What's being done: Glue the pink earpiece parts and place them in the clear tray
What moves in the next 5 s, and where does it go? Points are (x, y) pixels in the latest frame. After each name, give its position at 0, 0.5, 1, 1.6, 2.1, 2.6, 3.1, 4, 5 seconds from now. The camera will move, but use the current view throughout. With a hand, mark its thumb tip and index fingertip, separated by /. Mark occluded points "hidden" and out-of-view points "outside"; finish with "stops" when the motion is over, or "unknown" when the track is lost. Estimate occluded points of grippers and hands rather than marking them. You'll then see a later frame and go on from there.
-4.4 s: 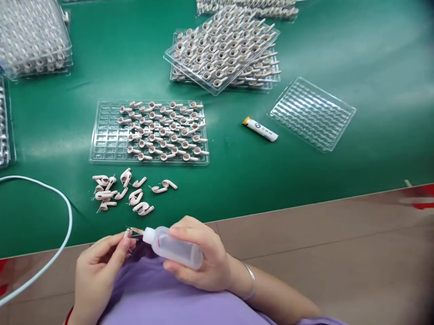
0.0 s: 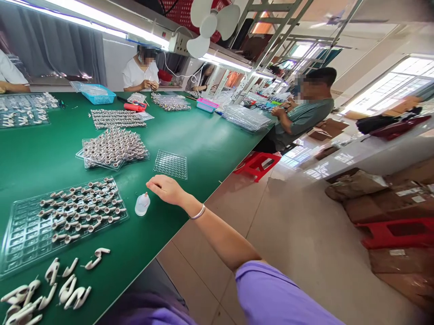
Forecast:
translucent glue bottle with needle tip: (142, 204) (147, 208) (152, 214) (122, 324) outside outside outside outside outside
right hand: (147, 185)/(149, 191) (145, 219)/(141, 200) (145, 227)/(144, 211) outside/(112, 309) outside/(109, 314) outside/(110, 317) outside/(110, 319) outside/(113, 314) outside

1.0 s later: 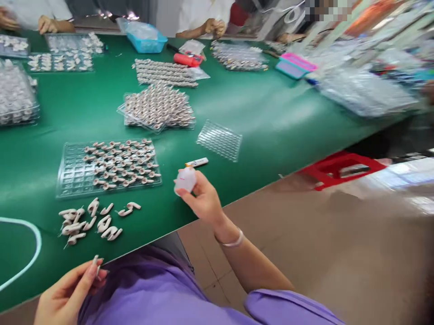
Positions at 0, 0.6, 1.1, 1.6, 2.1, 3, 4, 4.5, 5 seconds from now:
translucent glue bottle with needle tip: (185, 181) (144, 260) (143, 263) (143, 264) (144, 264) (146, 264) (133, 285) stops
pink earpiece shell: hidden (98, 260) (100, 258) (100, 257) (100, 257) (100, 258) (113, 265) (115, 262) (116, 262)
right hand: (177, 190)/(178, 175) (140, 277)/(138, 247) (140, 279)/(135, 249) (141, 278)/(135, 251) (141, 278)/(135, 252) (144, 277)/(138, 250) (132, 266)/(128, 268) stops

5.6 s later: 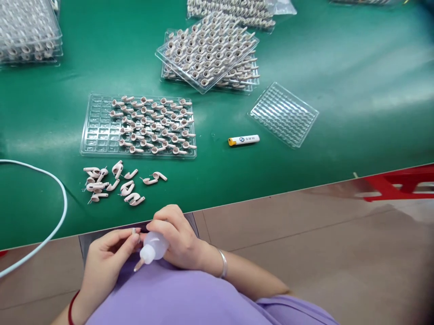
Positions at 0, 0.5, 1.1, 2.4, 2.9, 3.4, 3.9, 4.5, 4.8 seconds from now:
translucent glue bottle with needle tip: (154, 247) (199, 208) (192, 173) (169, 207) (163, 218) (163, 211) (161, 232) stops
pink earpiece shell: (134, 232) (133, 236) (110, 120) (116, 126) stops
pink earpiece shell: (150, 181) (150, 181) (150, 181) (131, 220) (142, 235) (124, 223) (117, 219) stops
left hand: (138, 237)/(139, 236) (134, 241)/(135, 235) (105, 119)/(110, 121) (129, 223)/(133, 220) (140, 235)/(143, 253) (123, 230)/(124, 224) (118, 224)/(118, 221) stops
right hand: (151, 232)/(148, 232) (173, 213)/(188, 198) (177, 177)/(182, 163) (156, 226)/(158, 194) (147, 242)/(149, 209) (156, 232)/(161, 199) (157, 244)/(151, 219) stops

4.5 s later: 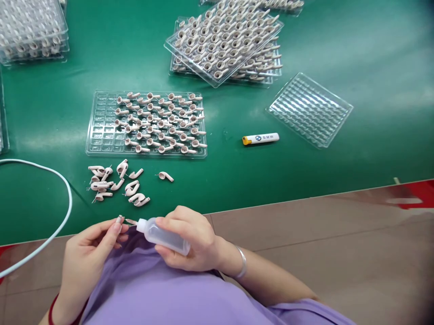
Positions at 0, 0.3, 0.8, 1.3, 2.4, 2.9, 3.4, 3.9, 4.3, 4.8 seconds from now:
translucent glue bottle with needle tip: (165, 237) (165, 237) (158, 247) (151, 248) (149, 248) (152, 249) (170, 241) (249, 172) (242, 173) (238, 172)
pink earpiece shell: (120, 219) (120, 219) (135, 237) (136, 231) (137, 230) (137, 230) (134, 241) (121, 253) (103, 225) (112, 183)
left hand: (123, 225)/(122, 222) (123, 225)/(123, 222) (135, 240)/(138, 236) (138, 235)/(142, 234) (142, 237)/(141, 229) (139, 234)/(141, 230) (138, 248)/(141, 243) (126, 256)/(127, 249) (102, 225)/(105, 220) (110, 184)/(114, 180)
right hand: (161, 247)/(155, 224) (161, 248)/(156, 225) (156, 240)/(150, 227) (152, 234)/(149, 234) (152, 234)/(148, 232) (152, 239)/(149, 233) (151, 260)/(155, 236) (226, 180)/(240, 166) (242, 196)/(264, 172) (208, 208)/(204, 204)

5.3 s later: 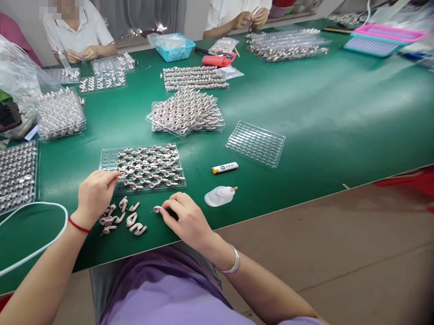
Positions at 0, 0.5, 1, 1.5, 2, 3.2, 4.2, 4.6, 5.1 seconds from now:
translucent glue bottle with needle tip: (220, 196) (220, 196) (220, 196) (220, 196) (220, 196) (185, 231) (166, 262) (166, 262) (170, 264)
pink earpiece shell: (158, 209) (143, 245) (134, 279) (138, 255) (142, 255) (127, 246) (127, 246) (128, 245) (132, 267)
left hand: (116, 177)/(121, 176) (140, 228)/(146, 240) (133, 286)/(146, 278) (141, 257)/(144, 267) (144, 259)/(148, 262) (124, 255)/(125, 243) (124, 255)/(127, 241) (124, 255)/(128, 241) (132, 271)/(135, 265)
right hand: (164, 208)/(164, 212) (153, 240)/(149, 244) unknown

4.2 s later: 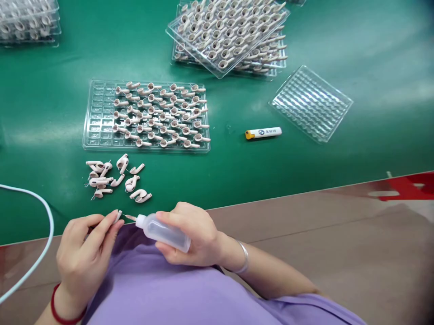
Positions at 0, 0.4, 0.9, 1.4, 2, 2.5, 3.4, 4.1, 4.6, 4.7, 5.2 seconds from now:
translucent glue bottle with needle tip: (165, 233) (165, 233) (170, 235) (148, 250) (146, 251) (159, 245) (166, 228) (168, 239) (176, 259) (174, 264) (179, 273)
pink earpiece shell: (119, 215) (119, 214) (124, 238) (134, 229) (135, 228) (132, 231) (135, 238) (146, 254) (150, 266) (151, 270) (154, 277)
left hand: (114, 224)/(118, 211) (114, 223)/(119, 210) (124, 243)/(127, 235) (140, 232)/(141, 238) (140, 229)/(141, 235) (138, 235)/(138, 234) (136, 245)/(142, 249) (147, 257)/(155, 265) (149, 267)/(157, 280) (150, 270)/(157, 287) (154, 279)/(167, 290)
right hand: (160, 245)/(155, 218) (159, 244)/(155, 218) (163, 237)/(157, 213) (149, 231)/(146, 234) (148, 229)/(145, 231) (152, 231)/(151, 230) (151, 250)/(157, 223) (154, 270)/(153, 241) (156, 283)/(158, 263) (157, 287)/(158, 267) (158, 296)/(161, 273)

